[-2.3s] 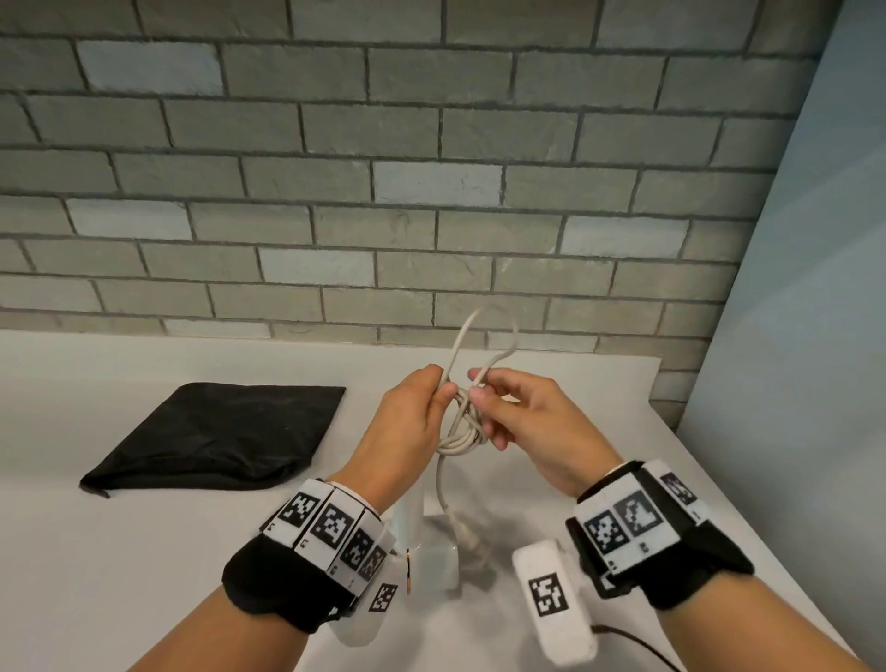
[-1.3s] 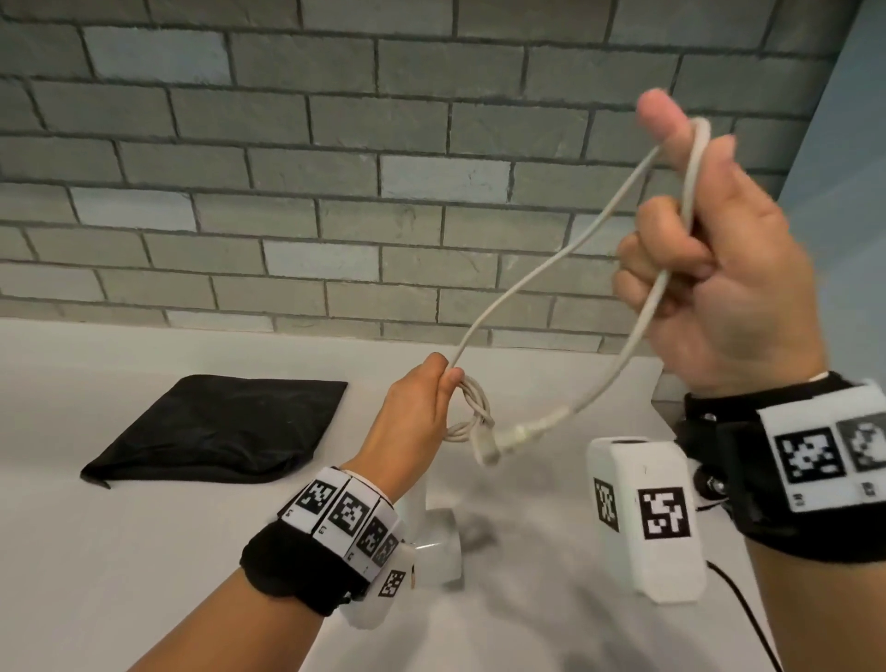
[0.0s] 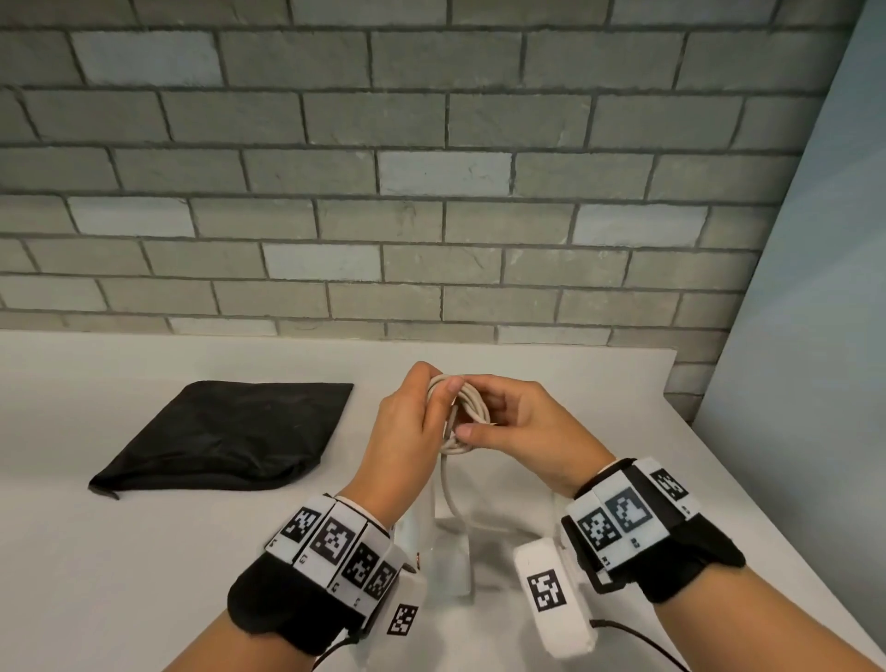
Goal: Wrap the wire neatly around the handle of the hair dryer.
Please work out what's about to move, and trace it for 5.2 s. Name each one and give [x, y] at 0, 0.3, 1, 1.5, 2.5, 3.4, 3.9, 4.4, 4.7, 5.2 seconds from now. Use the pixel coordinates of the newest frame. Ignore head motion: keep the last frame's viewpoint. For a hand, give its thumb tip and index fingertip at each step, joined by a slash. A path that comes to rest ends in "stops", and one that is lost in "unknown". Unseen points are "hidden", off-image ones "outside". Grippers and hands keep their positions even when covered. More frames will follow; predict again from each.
white hair dryer: [432, 550] [430, 550] [437, 545] [427, 536] [424, 539] [426, 543] [414, 537] [425, 546] [429, 540] [434, 541]
beige power cord with plug: [462, 413] [464, 410] [474, 405] [454, 400] [447, 392] [449, 395] [449, 401] [444, 405] [450, 394] [455, 407]
left hand: [454, 374]/[450, 394] [455, 371]/[452, 388] [464, 378]/[452, 394] [444, 366]/[430, 383] [435, 359]/[424, 377] [441, 361]/[433, 385] [443, 371]/[436, 401] [434, 372]/[433, 402] [436, 370]/[444, 387] [441, 377]/[437, 396]
right hand: [454, 424]/[442, 383] [464, 409]/[452, 382] [466, 425]/[469, 371] [559, 428]/[555, 432] [555, 405]/[547, 378] [569, 495]/[526, 459] [517, 397]/[521, 411] [470, 419]/[460, 417] [467, 389]/[456, 371] [453, 394]/[431, 373]

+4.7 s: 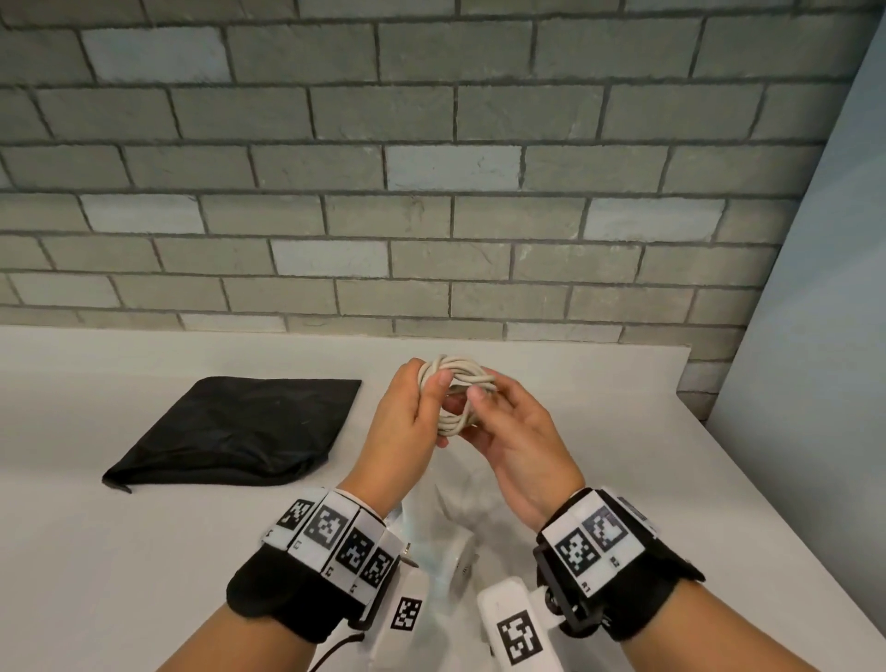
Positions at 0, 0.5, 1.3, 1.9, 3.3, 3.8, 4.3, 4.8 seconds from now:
white hair dryer: [435, 540] [440, 541] [439, 535] [445, 537] [446, 517] [447, 514] [456, 519] [456, 529]
beige power cord with plug: [457, 392] [461, 406] [457, 390] [465, 393] [446, 368] [461, 369] [473, 375] [500, 400]
left hand: [442, 368]/[451, 385] [448, 375]/[443, 394] [462, 366]/[455, 381] [455, 361]/[451, 369] [429, 347]/[436, 360] [439, 341]/[449, 361] [442, 343]/[454, 379] [472, 361]/[494, 389]
right hand: [474, 387]/[463, 369] [459, 393]/[438, 370] [459, 411]/[448, 392] [478, 395]/[456, 427] [579, 423]/[563, 401] [594, 395]/[580, 422] [483, 500]/[492, 515] [468, 408]/[471, 414]

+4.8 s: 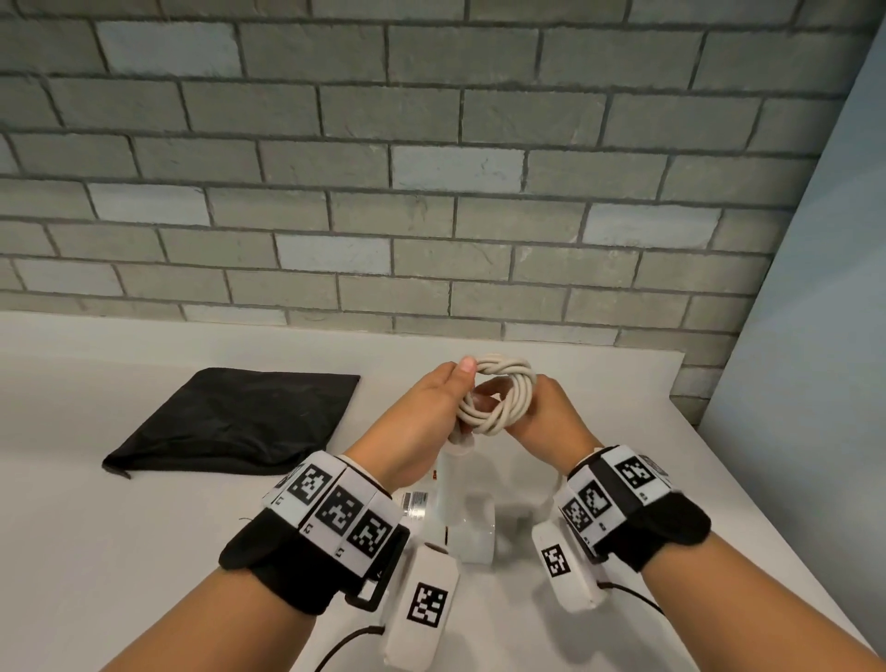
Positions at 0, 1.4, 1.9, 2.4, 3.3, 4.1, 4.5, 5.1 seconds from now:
white hair dryer: [451, 515] [459, 514] [456, 516] [458, 522] [450, 527] [457, 528] [460, 535] [453, 525]
beige power cord with plug: [497, 394] [476, 381] [492, 387] [496, 377] [489, 394] [486, 398] [491, 395] [481, 396]
left hand: [471, 355]/[492, 382] [482, 374]/[492, 375] [486, 376]/[485, 371] [473, 367]/[472, 378] [476, 365]/[475, 367] [481, 365]/[466, 380] [489, 363]/[475, 378] [490, 372]/[481, 379]
right hand: [466, 401]/[468, 407] [487, 387]/[494, 393] [518, 372]/[506, 326] [512, 343]/[493, 345] [566, 311]/[559, 310] [486, 427]/[472, 423] [506, 384]/[485, 404] [486, 405]/[478, 406]

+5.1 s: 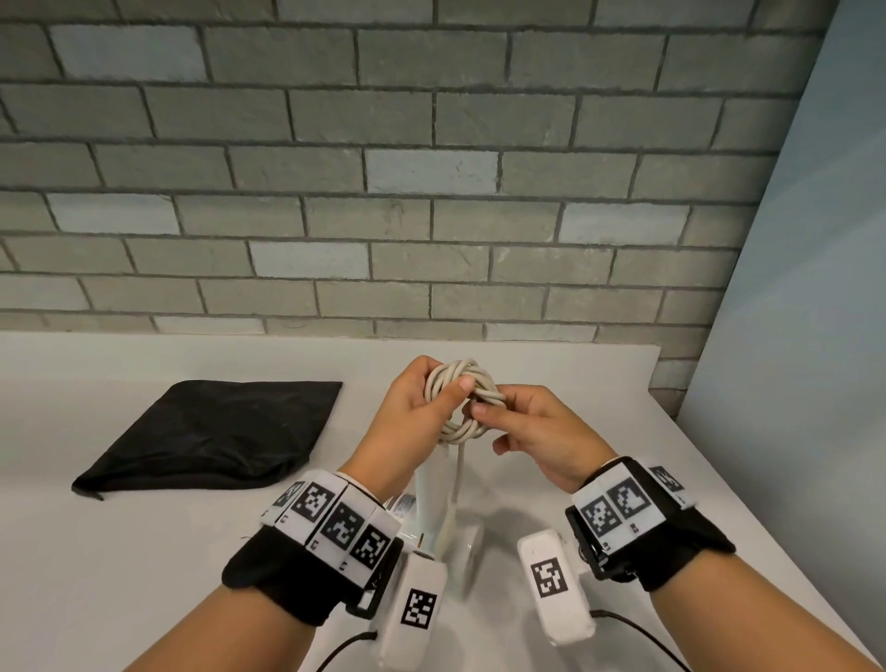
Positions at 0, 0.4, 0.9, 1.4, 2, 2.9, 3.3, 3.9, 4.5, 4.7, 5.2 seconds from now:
beige power cord with plug: [462, 399] [457, 390] [469, 378] [464, 374] [465, 380] [468, 373] [460, 370] [457, 384] [466, 389] [475, 388] [476, 386]
left hand: [470, 375]/[462, 382] [458, 362]/[462, 369] [477, 375]/[467, 374] [467, 369]/[467, 378] [464, 374]/[461, 383] [450, 360]/[442, 359] [440, 356]/[438, 361] [439, 362]/[446, 387] [447, 370]/[457, 394] [453, 371]/[466, 391] [457, 368]/[473, 380]
right hand: [468, 408]/[460, 409] [477, 389]/[488, 389] [472, 386]/[473, 383] [468, 375]/[478, 386] [464, 384]/[468, 397] [497, 386]/[499, 391] [514, 376]/[503, 382] [552, 391]/[548, 404] [517, 369]/[507, 368] [527, 364]/[516, 363] [484, 366]/[456, 361]

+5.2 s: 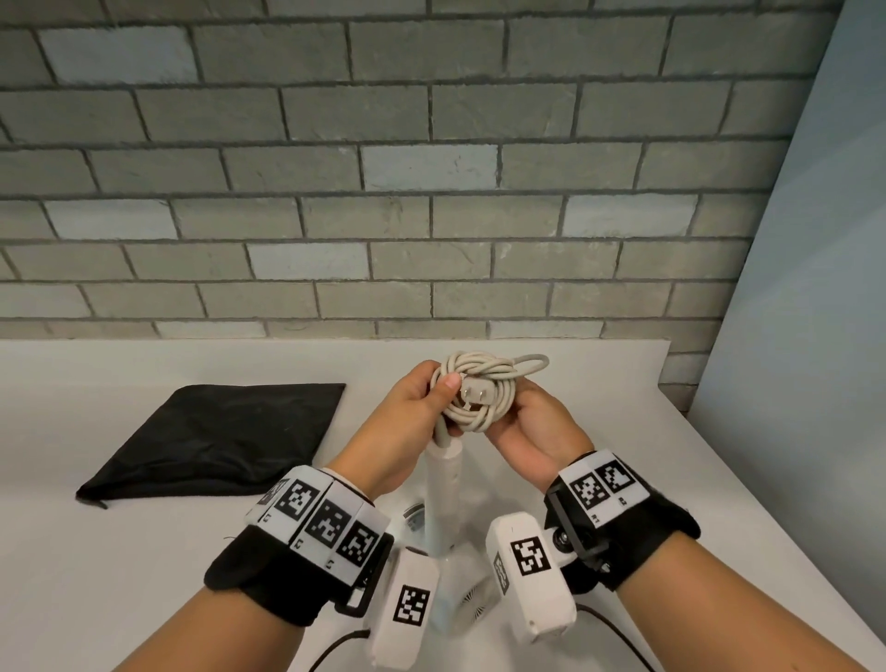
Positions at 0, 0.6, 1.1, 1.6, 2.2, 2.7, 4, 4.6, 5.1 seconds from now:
white hair dryer: [446, 549] [452, 550] [452, 549] [448, 550] [437, 540] [451, 542] [455, 550] [462, 554] [461, 559]
beige power cord with plug: [478, 389] [483, 385] [475, 382] [471, 381] [441, 382] [475, 392] [474, 399] [479, 402] [481, 395]
left hand: [457, 371]/[474, 383] [472, 373]/[463, 380] [466, 372]/[459, 379] [462, 375]/[474, 381] [421, 361]/[431, 382] [456, 371]/[476, 371] [447, 383]/[476, 375] [450, 382]/[482, 384] [469, 381]/[493, 377]
right hand: [485, 368]/[456, 363] [468, 414]/[459, 379] [487, 386]/[483, 401] [459, 384]/[476, 391] [511, 437]/[509, 428] [489, 417]/[515, 369] [523, 390]/[507, 404] [528, 378]/[511, 389] [506, 361]/[458, 375]

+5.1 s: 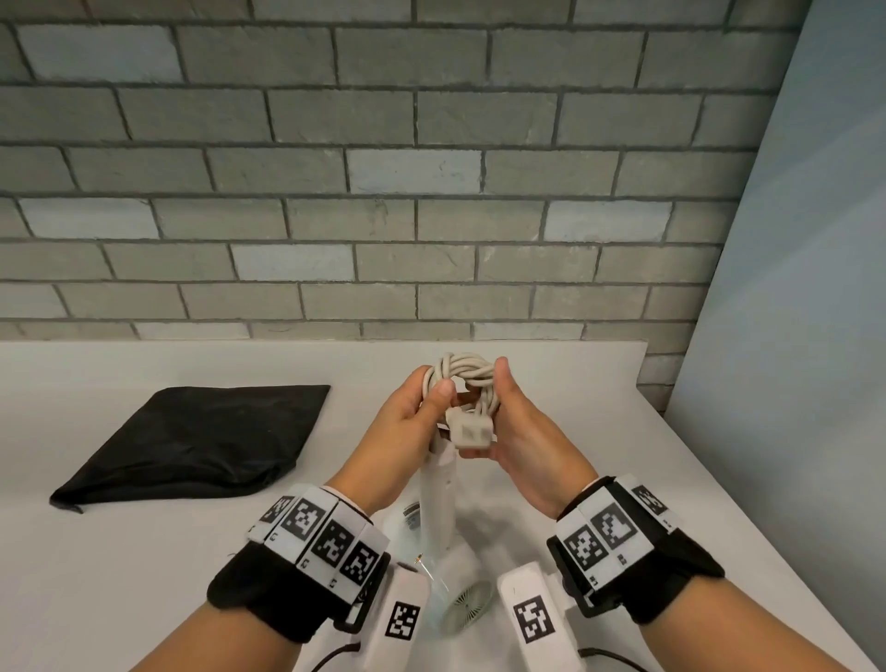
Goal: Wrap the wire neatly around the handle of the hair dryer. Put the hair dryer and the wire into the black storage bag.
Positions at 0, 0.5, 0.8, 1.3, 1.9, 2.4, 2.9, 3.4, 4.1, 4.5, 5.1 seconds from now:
white hair dryer: [443, 551] [440, 560] [446, 558] [403, 571] [303, 607] [447, 546] [435, 557] [376, 540] [376, 540] [376, 540] [414, 544]
beige power cord with plug: [462, 392] [456, 387] [457, 397] [405, 395] [373, 405] [359, 493] [348, 550] [340, 548] [340, 548] [340, 548] [345, 556]
black storage bag: [199, 443] [199, 443] [199, 443] [199, 443] [199, 443] [199, 443] [199, 443] [196, 447] [288, 489] [259, 490] [252, 496]
left hand: [451, 379]/[475, 375] [449, 373]/[456, 381] [444, 375]/[453, 392] [424, 364]/[422, 379] [386, 374]/[370, 351] [372, 465]/[380, 452] [352, 537]/[331, 549] [250, 493]/[252, 482] [270, 512]/[283, 479] [196, 498]/[206, 461] [207, 514]/[229, 470]
right hand: [487, 360]/[441, 374] [474, 426]/[468, 406] [465, 452]/[462, 473] [427, 449]/[428, 447] [353, 509]/[372, 431] [399, 569]/[402, 518] [392, 598]/[395, 553] [367, 523]/[370, 501] [380, 405]/[383, 414] [373, 623]/[341, 562] [408, 598]/[355, 553]

